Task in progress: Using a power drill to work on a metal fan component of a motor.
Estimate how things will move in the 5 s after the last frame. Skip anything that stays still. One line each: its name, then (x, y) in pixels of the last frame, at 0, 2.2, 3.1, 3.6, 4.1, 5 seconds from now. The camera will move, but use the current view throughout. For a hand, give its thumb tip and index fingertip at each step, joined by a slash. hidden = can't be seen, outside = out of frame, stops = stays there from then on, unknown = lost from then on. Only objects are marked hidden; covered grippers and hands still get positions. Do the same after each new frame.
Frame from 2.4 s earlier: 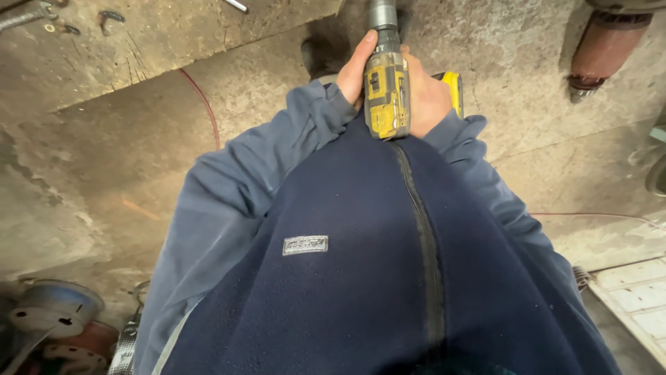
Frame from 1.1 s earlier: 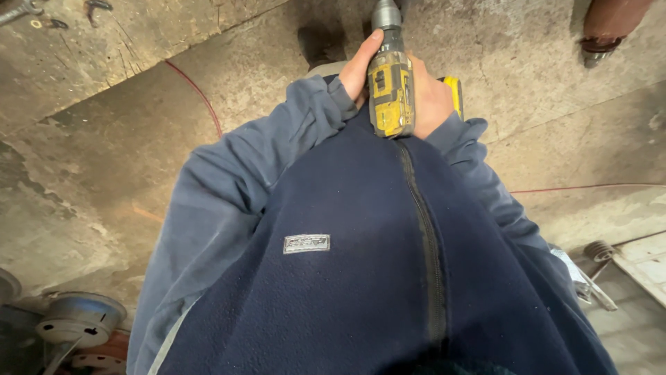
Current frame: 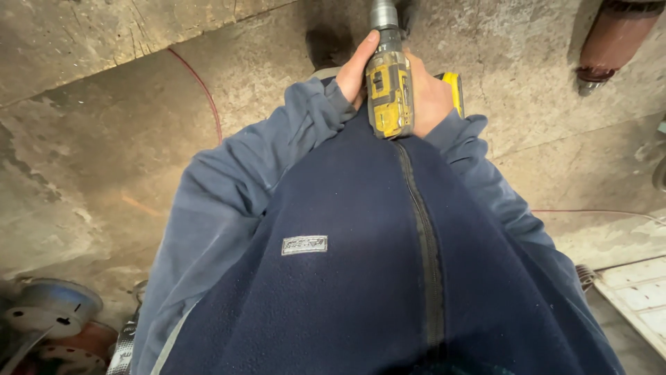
yellow and black cordless drill: (390, 83) (427, 80) (395, 85) (392, 81) (391, 79) (388, 76)
left hand: (371, 36)/(395, 54) (355, 13)/outside (399, 48)/(402, 45) (390, 44)/(396, 40) (388, 38)/(394, 40) (383, 37)/(392, 39)
right hand: (389, 89)/(396, 55) (432, 71)/(426, 61) (397, 70)/(397, 53) (390, 77)/(398, 50) (388, 82)/(400, 47) (387, 84)/(397, 44)

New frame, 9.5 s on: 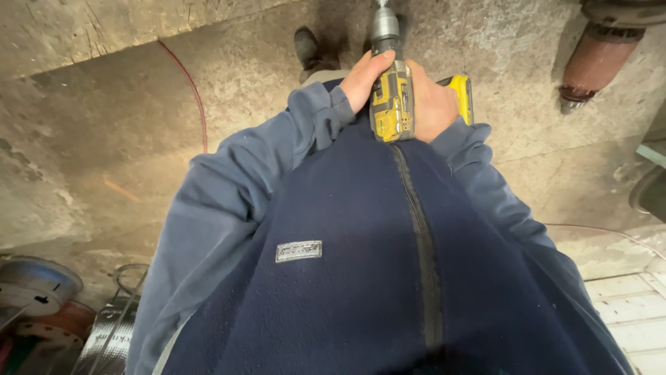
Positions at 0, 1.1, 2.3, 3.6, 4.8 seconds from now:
right hand: (394, 102)/(400, 69) (393, 94)/(401, 62) (392, 94)/(401, 61) (392, 94)/(401, 61) (394, 92)/(402, 56)

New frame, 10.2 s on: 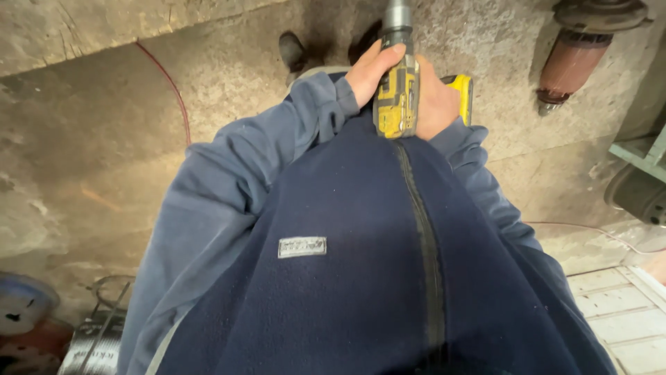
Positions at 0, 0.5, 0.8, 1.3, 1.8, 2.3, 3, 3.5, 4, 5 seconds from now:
yellow and black cordless drill: (399, 85) (399, 81) (399, 79) (400, 79) (397, 81) (396, 81) (398, 82) (399, 78) (413, 82) (419, 99)
left hand: (398, 46)/(407, 47) (397, 46)/(405, 44) (397, 45)/(405, 44) (400, 43)/(407, 43) (390, 46)/(400, 47) (389, 46)/(396, 52) (389, 47)/(395, 59) (396, 42)/(400, 52) (395, 41)/(394, 40) (395, 47)/(391, 10)
right hand: (405, 80)/(411, 57) (403, 81)/(411, 57) (403, 81)/(410, 57) (406, 77)/(415, 51) (400, 85)/(406, 57) (399, 92)/(407, 59) (401, 95)/(413, 60) (400, 91)/(411, 56) (410, 96)/(418, 64) (423, 97)/(418, 81)

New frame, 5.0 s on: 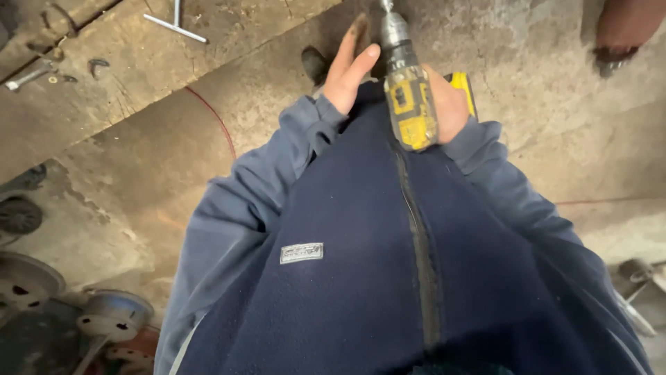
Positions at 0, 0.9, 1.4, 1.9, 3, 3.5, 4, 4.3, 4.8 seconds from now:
yellow and black cordless drill: (410, 96) (398, 90) (402, 79) (403, 73) stops
left hand: (373, 53)/(365, 20) (397, 48)/(400, 41) (399, 36)/(407, 50) (399, 30)/(405, 48) (397, 34)/(405, 51) (399, 34)/(407, 49) (395, 31)/(402, 49) stops
right hand: (413, 93)/(406, 79) (401, 96)/(408, 59) (406, 83)/(409, 52) (406, 81)/(412, 49) (405, 81)/(411, 46) stops

